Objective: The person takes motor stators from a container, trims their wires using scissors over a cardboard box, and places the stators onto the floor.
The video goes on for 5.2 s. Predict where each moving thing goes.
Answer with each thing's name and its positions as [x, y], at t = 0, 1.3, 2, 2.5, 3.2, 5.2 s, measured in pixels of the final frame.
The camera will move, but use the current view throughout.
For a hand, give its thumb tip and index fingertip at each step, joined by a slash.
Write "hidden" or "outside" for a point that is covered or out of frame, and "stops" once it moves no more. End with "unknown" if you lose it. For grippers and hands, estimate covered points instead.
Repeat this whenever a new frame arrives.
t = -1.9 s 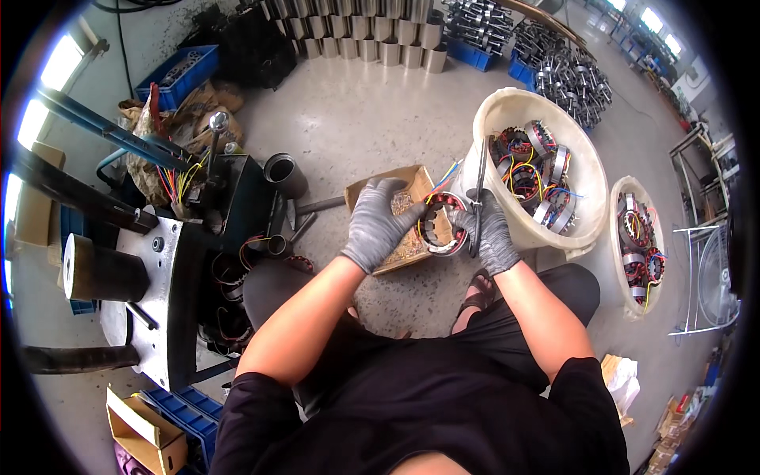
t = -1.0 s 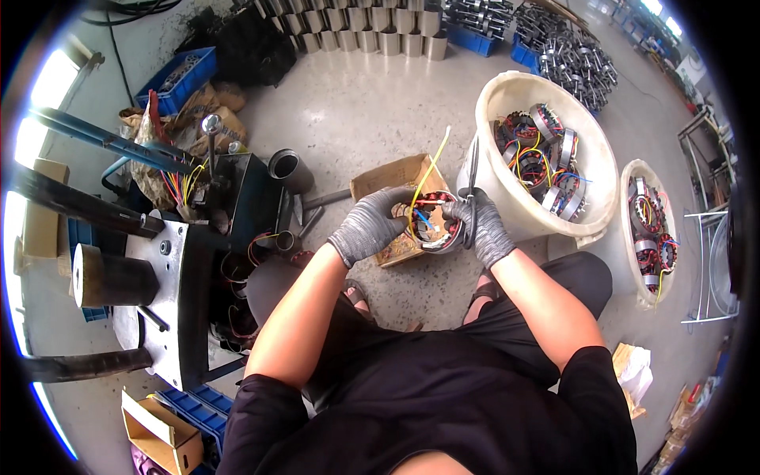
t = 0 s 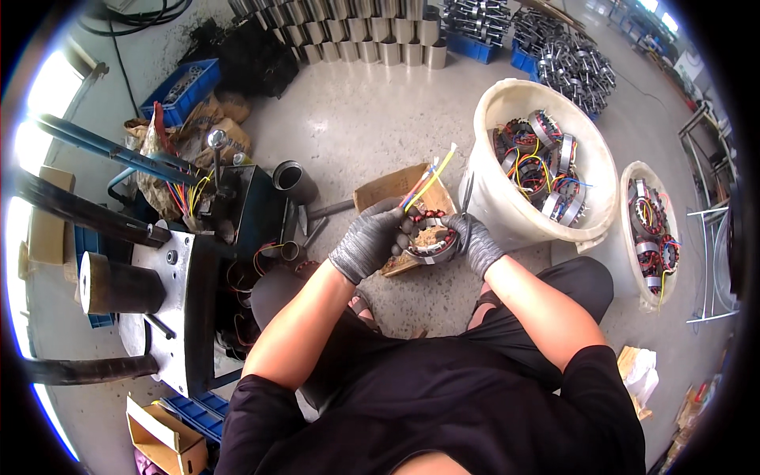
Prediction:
black-handled scissors: [464, 210] [446, 232] [429, 234] [432, 240] [422, 240] [509, 185]
motor stator with colored wires: [430, 236] [381, 238] [375, 240] [381, 246] [379, 241] [268, 321]
left hand: [405, 211]/[414, 215] [377, 203]/[378, 205] [380, 210]/[382, 214] [383, 211]/[385, 213] [386, 212]/[387, 215] [268, 306]/[265, 299]
right hand: [441, 218]/[436, 218] [436, 235]/[433, 235] [418, 240]/[417, 235] [419, 241]/[427, 256] [412, 251]/[411, 243] [502, 189]/[493, 172]

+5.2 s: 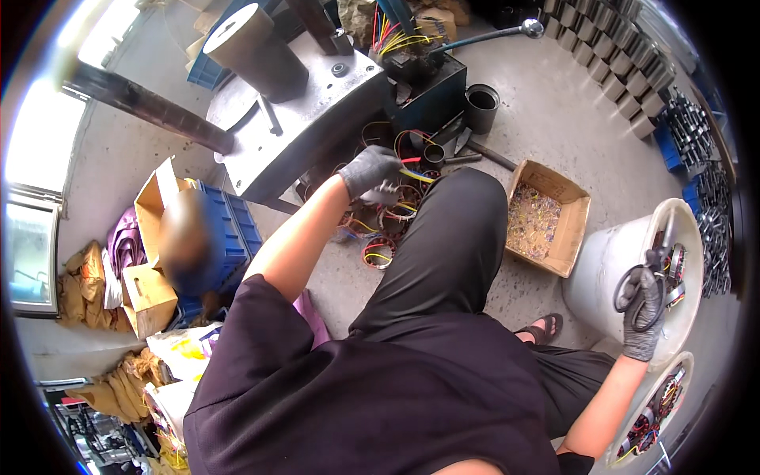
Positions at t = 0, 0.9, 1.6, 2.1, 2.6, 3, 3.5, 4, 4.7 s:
black-handled scissors: [651, 273] [653, 292] [692, 303] [684, 289] [694, 293] [656, 247] [617, 248] [607, 253] [596, 256]
motor stator with colored wires: [669, 294] [669, 294] [669, 294] [667, 291] [686, 279] [620, 229] [598, 213] [583, 235] [572, 235]
left hand: [392, 179]/[396, 171] [333, 229]/[330, 246] [537, 90]/[539, 79] [590, 223]/[587, 217] [605, 245]/[611, 233] [612, 267]/[616, 219] [597, 183]/[609, 193] [580, 216]/[580, 198] [570, 218]/[564, 203]
right hand: [649, 271]/[647, 254] [647, 287]/[652, 266] [684, 300]/[686, 304] [675, 286]/[671, 287] [695, 275]/[699, 271] [645, 234]/[647, 229] [608, 236]/[601, 230] [591, 242]/[604, 241] [586, 236]/[588, 242]

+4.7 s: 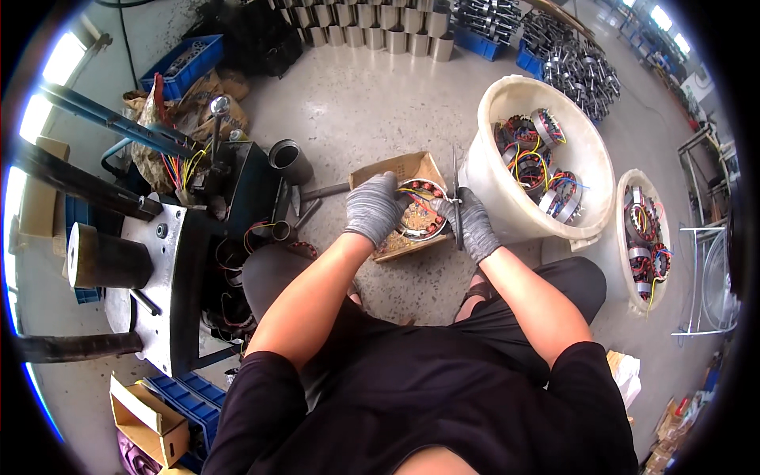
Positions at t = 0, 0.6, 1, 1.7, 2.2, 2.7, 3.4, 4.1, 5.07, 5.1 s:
black-handled scissors: [457, 204] [451, 202] [456, 200] [443, 207] [438, 206] [431, 224] [425, 214] [424, 227] [446, 199] [446, 198]
motor stator with colored wires: [419, 209] [414, 212] [418, 209] [386, 215] [389, 227] [394, 222] [389, 222] [382, 225] [319, 200] [311, 200]
left hand: [407, 197]/[392, 191] [388, 174]/[385, 180] [385, 176]/[391, 171] [385, 184]/[386, 186] [395, 194]/[396, 190] [394, 185]/[400, 194] [390, 187]/[394, 191] [389, 192]/[388, 197] [303, 163]/[309, 165] [294, 166]/[300, 170]
right hand: [432, 199]/[442, 199] [436, 190]/[429, 202] [435, 193]/[434, 200] [422, 211]/[427, 195] [425, 208]/[425, 212] [422, 233]/[419, 232] [415, 222]/[411, 216] [410, 233]/[417, 215] [433, 204]/[431, 199] [435, 204]/[432, 197]

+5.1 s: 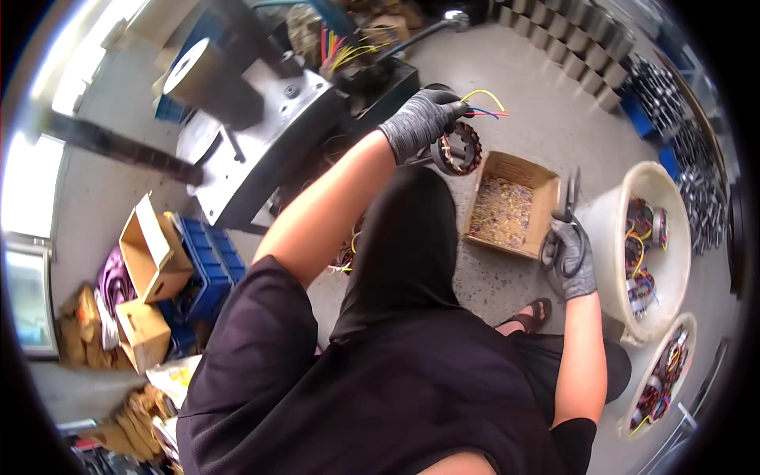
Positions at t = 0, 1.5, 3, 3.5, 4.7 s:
black-handled scissors: [565, 223] [650, 269] [597, 224] [575, 233] [550, 234]
motor stator with colored wires: hidden hidden [563, 234] [541, 226] [505, 224]
left hand: [466, 109]/[466, 117] [563, 129]/[562, 138] [561, 208]/[566, 195] [550, 166]/[553, 175] [538, 188]/[534, 190]
right hand: [556, 222]/[554, 214] [643, 261]/[650, 263] [576, 233]/[598, 219] [554, 227]/[569, 220] [542, 233]/[535, 231]

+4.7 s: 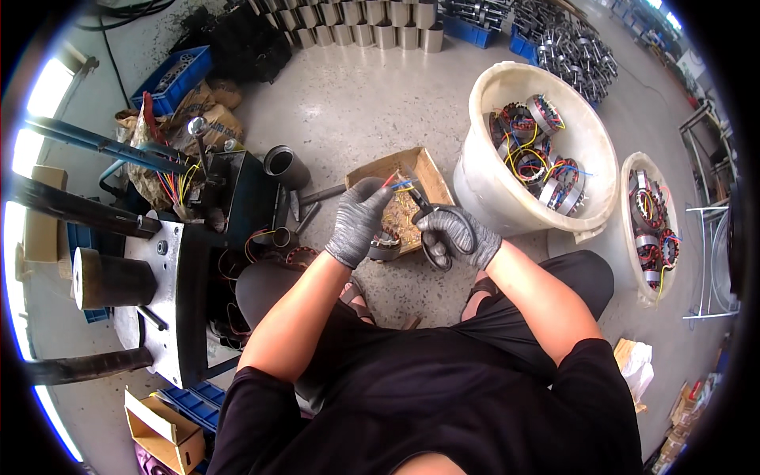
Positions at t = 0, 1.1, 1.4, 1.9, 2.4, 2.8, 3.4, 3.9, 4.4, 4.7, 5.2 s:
black-handled scissors: [432, 218] [428, 224] [428, 223] [433, 223] [451, 204] [459, 198] [508, 147] [559, 104] [536, 102] [561, 95] [510, 128]
motor stator with colored wires: [384, 242] [390, 238] [385, 241] [390, 247] [327, 220] [245, 267] hidden hidden hidden hidden hidden
motor stator with colored wires: [545, 114] [545, 114] [545, 114] [545, 114] [545, 114] [545, 114] [545, 114] [545, 114] [543, 120] [555, 121] [439, 152]
left hand: [389, 190]/[391, 192] [398, 196]/[399, 193] [400, 198]/[399, 192] [411, 203]/[407, 202] [308, 161]/[312, 163] [238, 225]/[238, 221] [249, 268]/[242, 259] [356, 146]/[370, 151] [428, 205]/[418, 205] [436, 202]/[429, 196] [399, 158]/[432, 152]
right hand: [423, 224]/[417, 226] [414, 229]/[414, 232] [413, 228]/[413, 224] [419, 230]/[424, 237] [444, 204]/[436, 199] [452, 192]/[438, 189] [496, 134]/[480, 130] [540, 118]/[558, 114] [539, 114]/[544, 108] [546, 100]/[550, 99] [486, 133]/[473, 116]

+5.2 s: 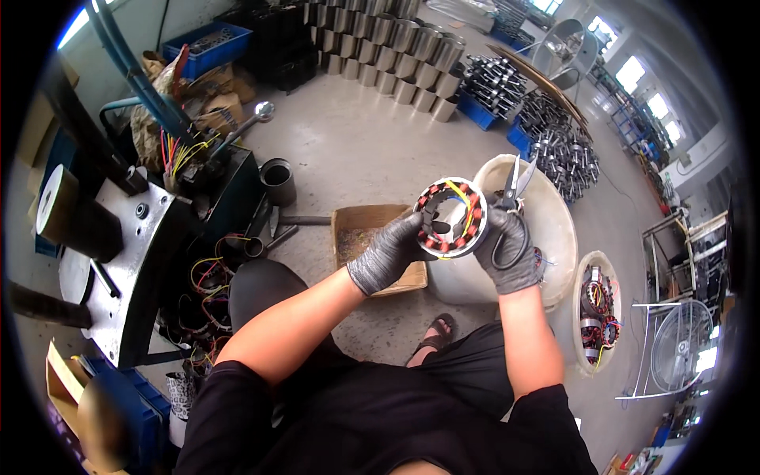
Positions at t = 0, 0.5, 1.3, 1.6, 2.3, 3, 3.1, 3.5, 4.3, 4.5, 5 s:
black-handled scissors: [512, 214] [464, 245] [479, 231] [493, 231] [444, 250] [415, 265] [415, 263] [410, 270] [406, 274] [412, 275] [429, 264]
motor stator with colored wires: [450, 217] [433, 245] [441, 242] [455, 230] [420, 250] [369, 248] [374, 253] [372, 257] [377, 265] stops
left hand: [419, 213]/[440, 215] [424, 255]/[420, 215] [393, 241]/[405, 213] [405, 223]/[412, 260] [376, 194]/[391, 197] [371, 218]/[374, 220] [376, 223]/[380, 226] [382, 227]/[386, 231] [389, 248]/[390, 246] [391, 250]/[392, 248] [384, 251]/[390, 250]
right hand: [493, 213]/[485, 197] [441, 238]/[436, 223] [452, 243]/[463, 225] [465, 234]/[476, 217] [418, 254]/[421, 238] [409, 262]/[397, 257] [409, 259]/[398, 256] [404, 272]/[400, 272] [397, 270]/[394, 273] [401, 279]/[399, 279] [421, 270]/[409, 263]

